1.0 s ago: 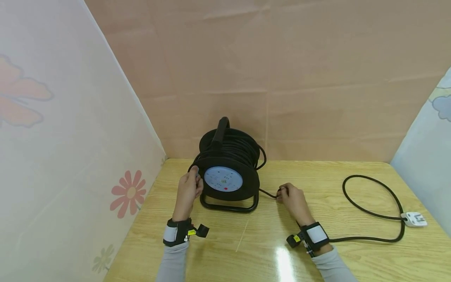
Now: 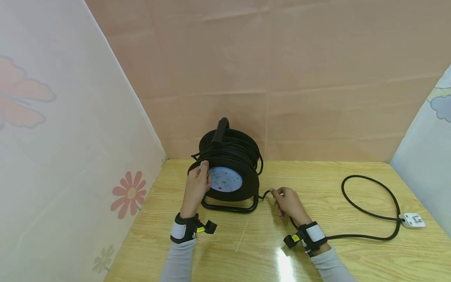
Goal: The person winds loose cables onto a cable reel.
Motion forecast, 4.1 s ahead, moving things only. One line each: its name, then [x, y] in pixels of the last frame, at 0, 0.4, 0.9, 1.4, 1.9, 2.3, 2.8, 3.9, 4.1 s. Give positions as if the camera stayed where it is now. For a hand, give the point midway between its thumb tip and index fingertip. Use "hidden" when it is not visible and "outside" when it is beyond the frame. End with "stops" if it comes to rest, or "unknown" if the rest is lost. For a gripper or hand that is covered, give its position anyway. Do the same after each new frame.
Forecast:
black cable with white plug: [372, 215] [372, 214] [371, 214] [370, 214] [369, 214] [369, 214] [367, 213] [363, 212] hidden
left hand: [208, 174] [214, 173] [221, 173] [223, 173] [222, 173] [225, 173] [234, 175] [247, 178] unknown
right hand: [276, 196] [275, 194] [276, 191] [269, 192] [270, 193] [268, 195] [266, 197] [269, 199] unknown

